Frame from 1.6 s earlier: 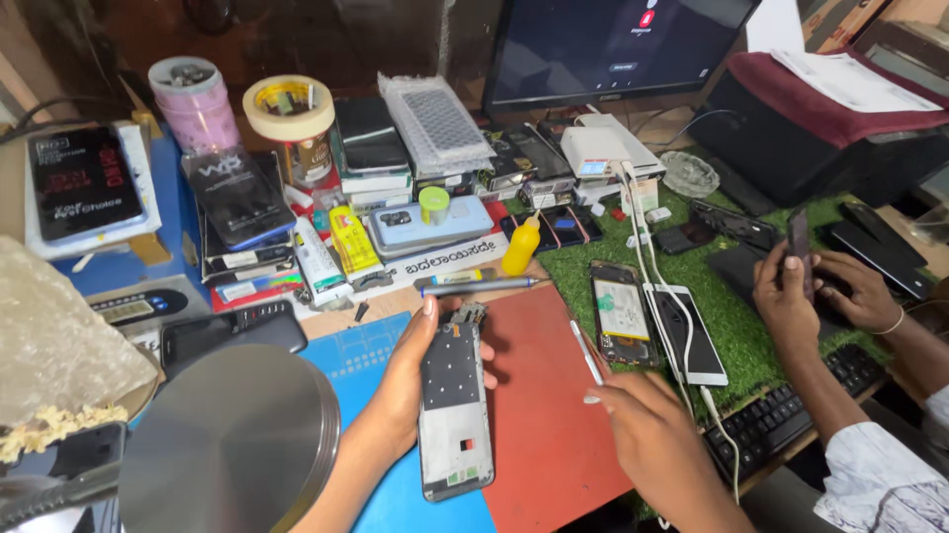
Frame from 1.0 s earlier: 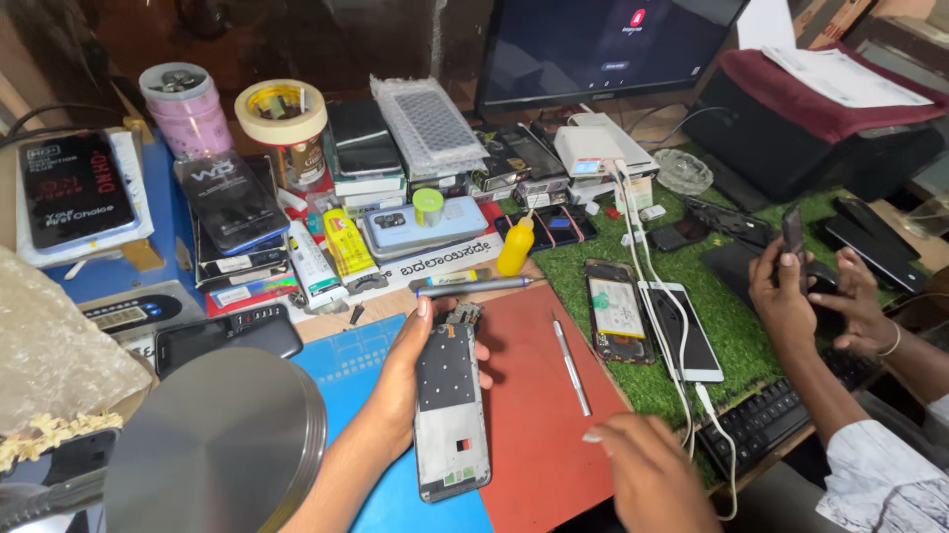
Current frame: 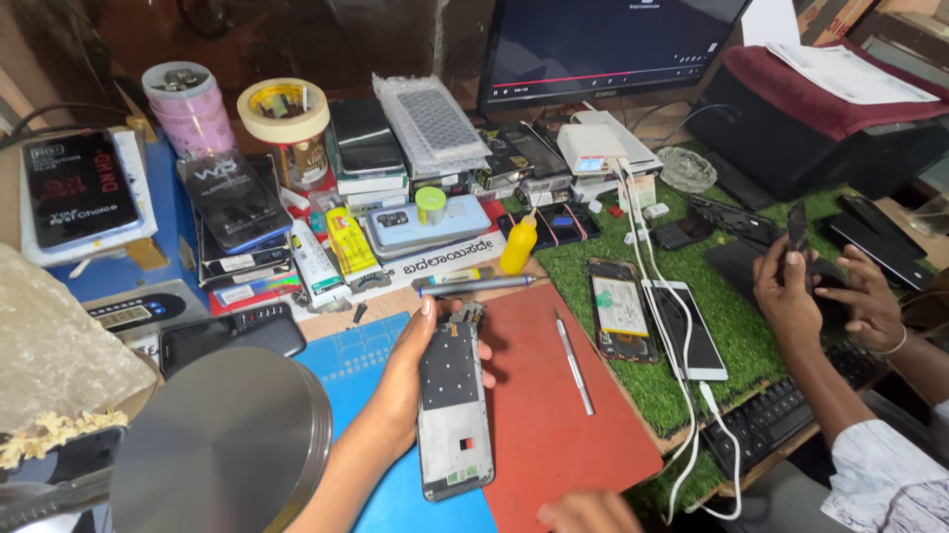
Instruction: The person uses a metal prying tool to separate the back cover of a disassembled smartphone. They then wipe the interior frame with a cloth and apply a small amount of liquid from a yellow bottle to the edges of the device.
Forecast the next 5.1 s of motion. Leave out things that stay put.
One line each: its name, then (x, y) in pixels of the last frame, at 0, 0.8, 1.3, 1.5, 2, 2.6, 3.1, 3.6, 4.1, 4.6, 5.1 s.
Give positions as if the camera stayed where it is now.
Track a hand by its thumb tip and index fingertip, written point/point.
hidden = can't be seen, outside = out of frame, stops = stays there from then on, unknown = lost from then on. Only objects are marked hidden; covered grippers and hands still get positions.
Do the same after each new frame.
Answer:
disassembled smartphone frame: (454, 407) (452, 409) (453, 411) (456, 406) (455, 407) (456, 407) (470, 387) (496, 408) (489, 414) stops
small white cloth: hidden hidden hidden hidden hidden (610, 395) (588, 388) (627, 400) (544, 369) (549, 359) (551, 340)
left hand: (421, 301)/(464, 312) (420, 301)/(460, 310) (421, 306)/(458, 306) (423, 300)/(462, 304) (421, 301)/(461, 303) (422, 302)/(463, 308) (402, 305)/(448, 294) (453, 318)/(488, 320) stops
right hand: (568, 512)/(553, 498) (559, 527)/(553, 508) (799, 249)/(789, 229) (807, 259)/(801, 242) (802, 261)/(792, 242) (622, 395)/(622, 378) (592, 391)/(591, 375) (634, 393)/(634, 380) (569, 365)/(575, 356) (580, 363)/(573, 359) (577, 354)/(579, 339)

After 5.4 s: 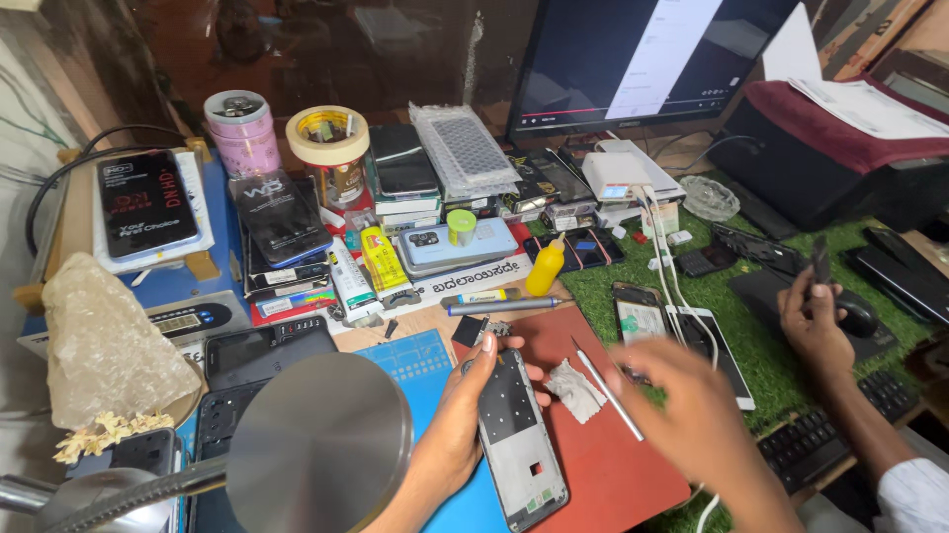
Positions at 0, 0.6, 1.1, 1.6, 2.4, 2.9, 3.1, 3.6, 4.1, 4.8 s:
yellow squeeze bottle: (546, 268) (586, 261) (703, 474) (684, 459) (675, 461) (685, 451) (674, 450) (696, 436) (555, 264) (556, 268)
right hand: (607, 381)/(611, 350) (586, 268)/(584, 241) (687, 484)/(700, 449) (676, 473)/(689, 436) (672, 478)/(679, 439) (676, 464)/(688, 430) (665, 464)/(676, 428) (683, 443)/(687, 413) (553, 271)/(554, 246) (594, 387)/(578, 377)

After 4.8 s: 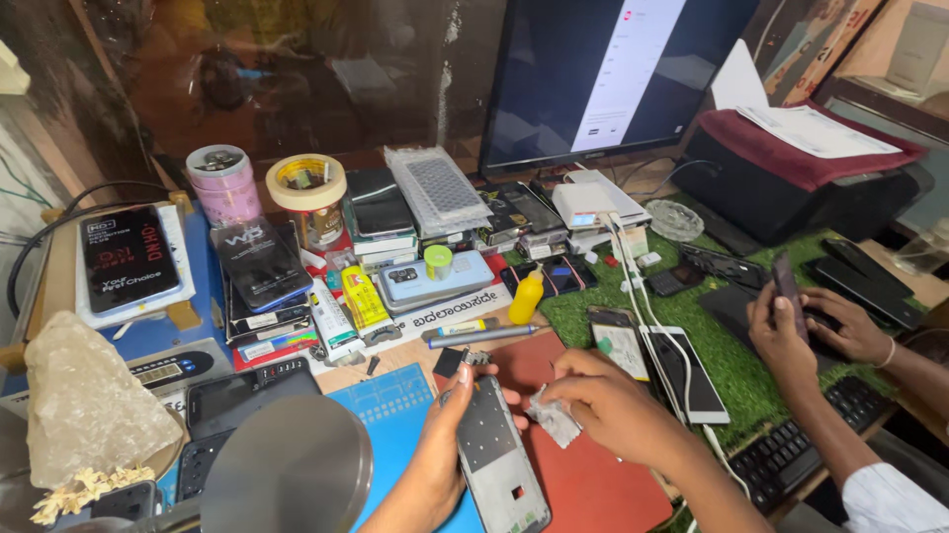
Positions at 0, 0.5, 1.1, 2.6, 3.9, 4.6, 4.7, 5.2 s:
disassembled smartphone frame: (497, 457) (494, 463) (498, 458) (500, 473) (503, 472) (502, 469) (503, 466) (509, 476)
small white cloth: (555, 419) (545, 420) (547, 418) (536, 469) (536, 477) (539, 479) (539, 480) (522, 419)
left hand: (460, 372)/(495, 372) (459, 373)/(492, 375) (459, 377)/(485, 365) (455, 377)/(504, 382) (459, 380)/(506, 384) (466, 380)/(516, 390) (465, 384)/(514, 391) (464, 383)/(519, 397)
right hand: (568, 412)/(552, 403) (563, 435)/(557, 439) (567, 438)/(550, 436) (527, 456)/(520, 445) (543, 478)/(541, 467) (554, 467)/(550, 456) (551, 455)/(548, 444) (521, 397)/(506, 389)

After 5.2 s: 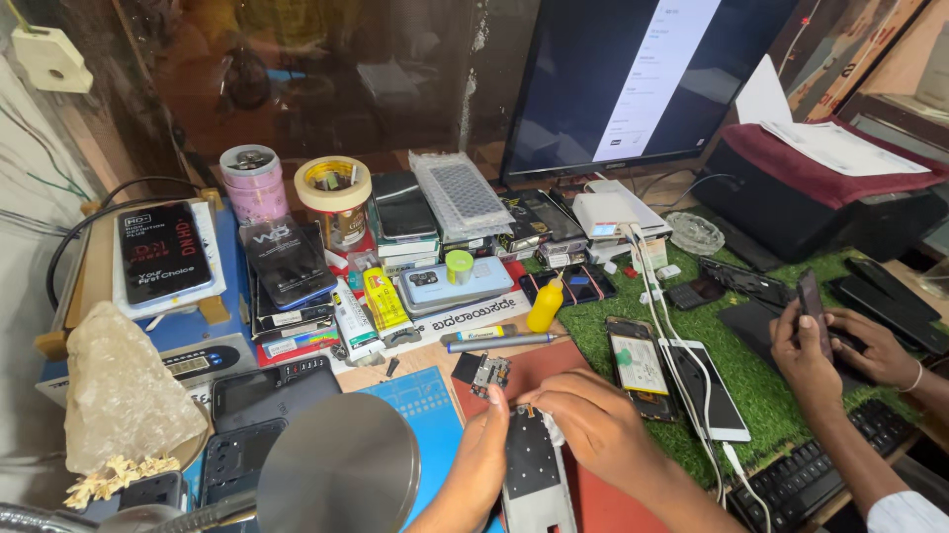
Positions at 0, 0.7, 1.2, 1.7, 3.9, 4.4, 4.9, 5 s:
disassembled smartphone frame: (535, 486) (538, 487) (538, 487) (542, 492) (549, 487) (538, 449) stops
small white cloth: (553, 429) (559, 429) (554, 432) (559, 478) outside (604, 530) (576, 513) (580, 519)
left hand: (493, 390)/(545, 407) (500, 395)/(549, 405) (506, 395)/(548, 403) (510, 399)/(555, 413) (505, 388)/(552, 400) (480, 377)/(521, 361) (511, 393)/(523, 360) (511, 392)/(523, 361)
right hand: (551, 407)/(537, 398) (553, 402)/(559, 390) (554, 414)/(562, 403) (571, 449)/(571, 444) (776, 391)/(767, 377) outside/(621, 525) (594, 523)/(586, 510) (592, 524)/(588, 510)

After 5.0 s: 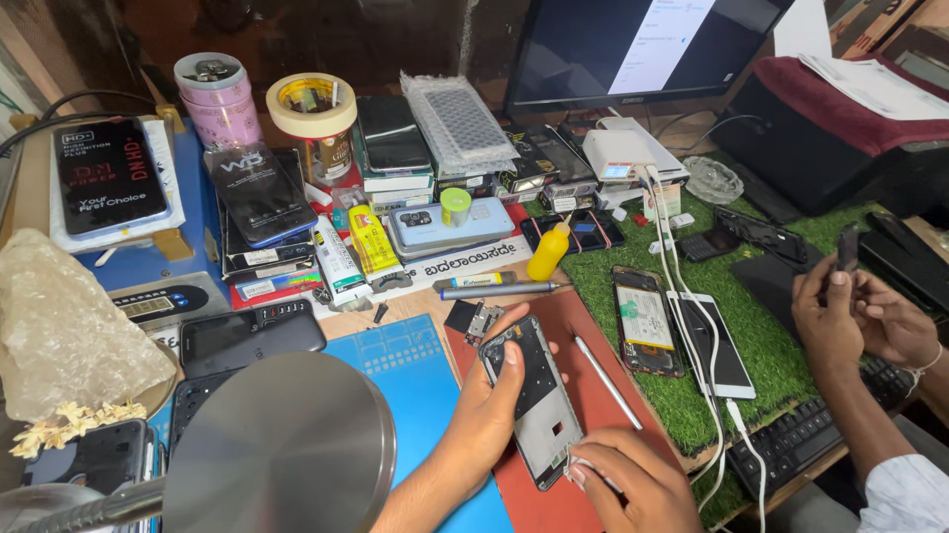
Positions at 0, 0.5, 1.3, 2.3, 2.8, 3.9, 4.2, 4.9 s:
disassembled smartphone frame: (535, 400) (533, 400) (531, 399) (526, 389) (532, 394) (569, 402) (563, 398) (558, 388)
small white cloth: (574, 471) (560, 468) (557, 470) hidden hidden (600, 419) (599, 423) hidden
left hand: (511, 343)/(524, 310) (506, 340)/(522, 309) (509, 341)/(517, 311) (503, 352)/(510, 318) (473, 345)/(502, 309) (539, 366)/(555, 354) (529, 361)/(555, 363) (520, 358)/(546, 360)
right hand: (586, 477)/(583, 462) (581, 474)/(576, 462) (583, 470)/(574, 459) (532, 462)/(535, 461) (576, 463)/(572, 449) (605, 430)/(609, 418) (601, 435)/(601, 425) (551, 456)/(547, 445)

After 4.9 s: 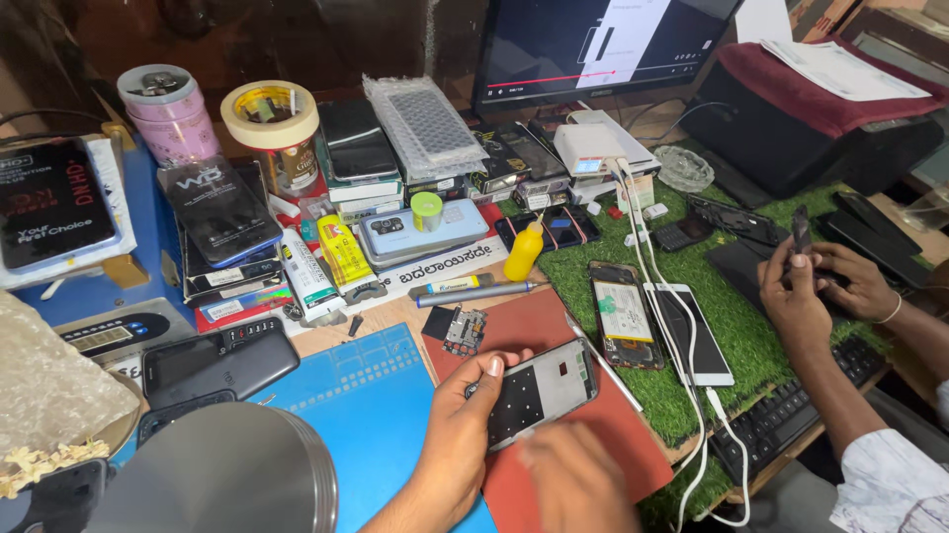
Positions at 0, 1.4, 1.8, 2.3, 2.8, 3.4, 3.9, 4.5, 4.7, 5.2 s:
disassembled smartphone frame: (535, 392) (514, 368) (518, 368) (529, 375) (523, 368) (542, 374) (529, 382) stops
small white cloth: hidden (486, 439) (495, 442) (505, 448) (489, 444) (504, 474) (519, 456) (514, 438) (567, 398) (582, 380)
left hand: (495, 365)/(522, 364) (463, 353)/(491, 342) (453, 351)/(487, 351) (490, 361)/(519, 340) (477, 362)/(510, 342) (510, 373)/(536, 361) (480, 359)/(525, 358) stops
right hand: (532, 462)/(528, 451) (497, 447)/(494, 440) (505, 447)/(498, 434) (515, 456)/(509, 442) (499, 452)/(501, 443) (511, 462)/(503, 441) (536, 454)/(526, 439) (533, 448)/(530, 441) (574, 404)/(567, 395) (589, 374)/(582, 363)

